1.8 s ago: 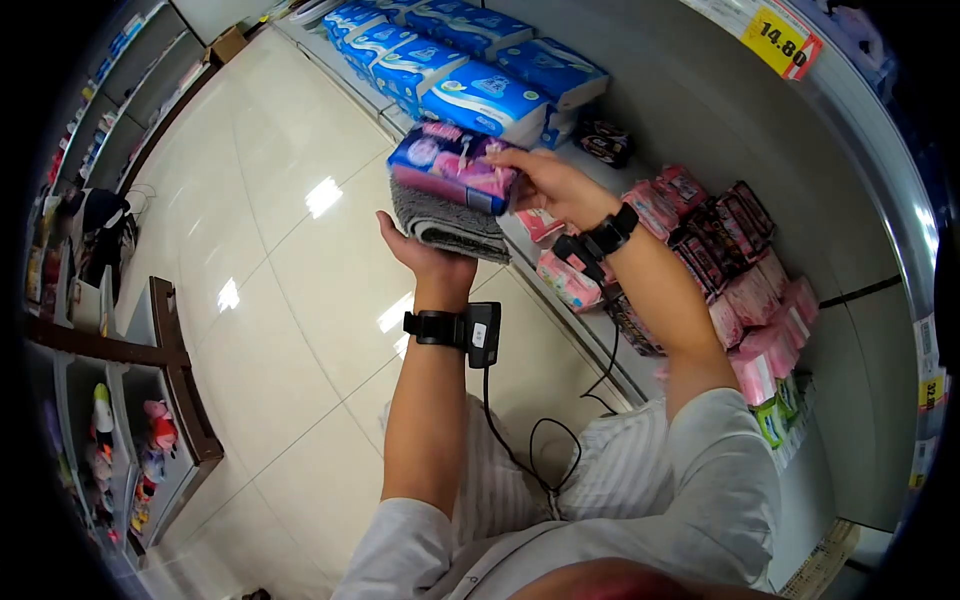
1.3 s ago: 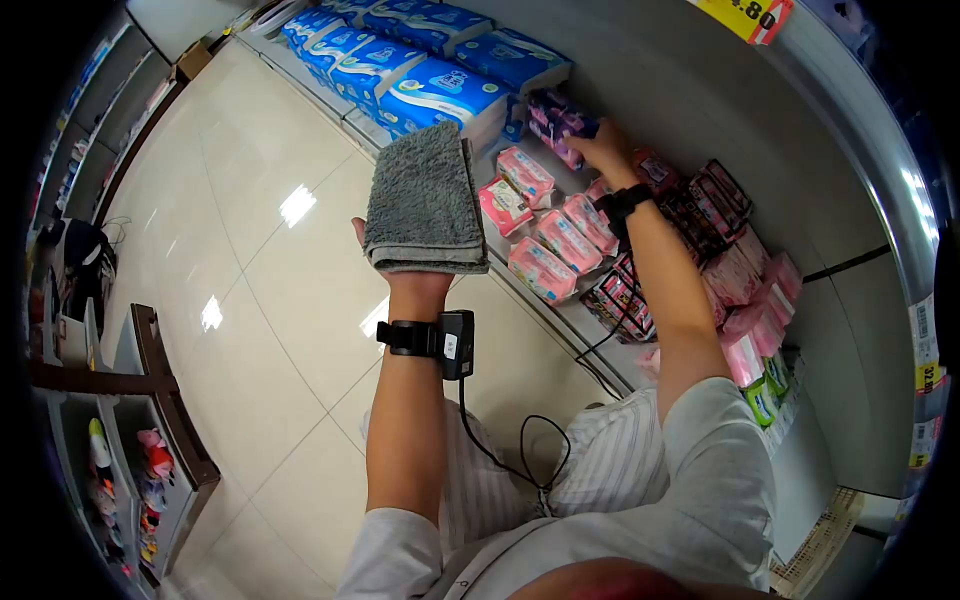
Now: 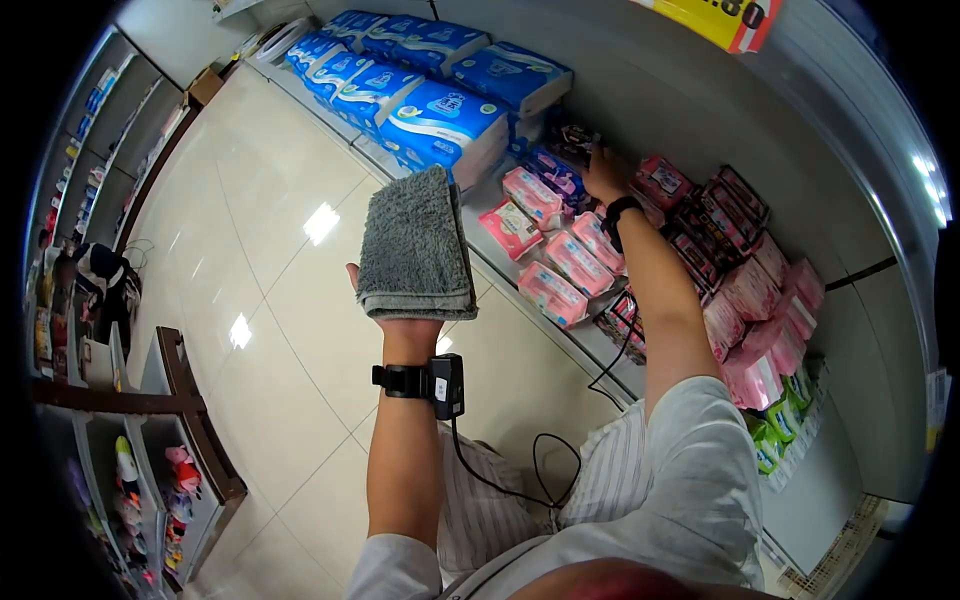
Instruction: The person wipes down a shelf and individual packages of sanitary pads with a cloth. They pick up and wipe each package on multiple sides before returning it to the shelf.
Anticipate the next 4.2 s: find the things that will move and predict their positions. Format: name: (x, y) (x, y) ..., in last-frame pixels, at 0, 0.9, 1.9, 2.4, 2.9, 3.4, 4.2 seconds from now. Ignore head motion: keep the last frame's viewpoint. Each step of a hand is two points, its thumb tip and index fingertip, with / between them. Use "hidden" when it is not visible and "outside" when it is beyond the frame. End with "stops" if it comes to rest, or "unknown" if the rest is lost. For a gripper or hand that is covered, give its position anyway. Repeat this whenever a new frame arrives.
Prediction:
folded gray cloth: (417, 246) hidden (404, 277) (405, 257) (414, 250) (421, 252) (426, 251)
black and blue sanitary pad pack: (574, 144) (587, 128) (382, 247) (428, 245) (594, 147) (595, 159) (594, 157)
right hand: (586, 165)/(597, 136) (594, 136)/(618, 128) (425, 261)/(425, 228) (447, 203)/(448, 219) (608, 130)/(621, 136) (604, 162)/(615, 156) (541, 208)/(529, 179)

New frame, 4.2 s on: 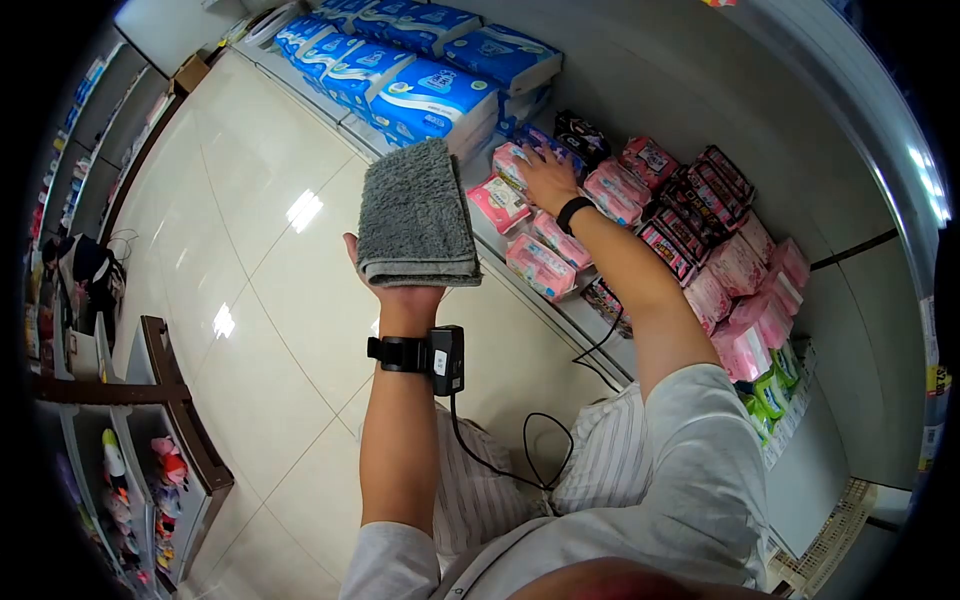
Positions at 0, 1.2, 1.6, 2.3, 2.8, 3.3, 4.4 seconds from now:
folded gray cloth: (417, 216) (401, 210) (396, 205) (441, 214) (428, 333) (130, 237) hidden
bright pink sanitary pad pack: (498, 204) (488, 207) (491, 205) (444, 167) (390, 125) (390, 125) hidden
left hand: (348, 231)/(395, 185) (336, 236)/(377, 184) (327, 230)/(369, 180) (430, 223)/(430, 222) (270, 397)/(285, 389) (170, 565)/(188, 561) unknown
right hand: (530, 182)/(517, 155) (495, 215)/(487, 187) (487, 190)/(490, 173) (451, 173)/(443, 169) (437, 335)/(442, 320) (101, 259)/(158, 223) unknown

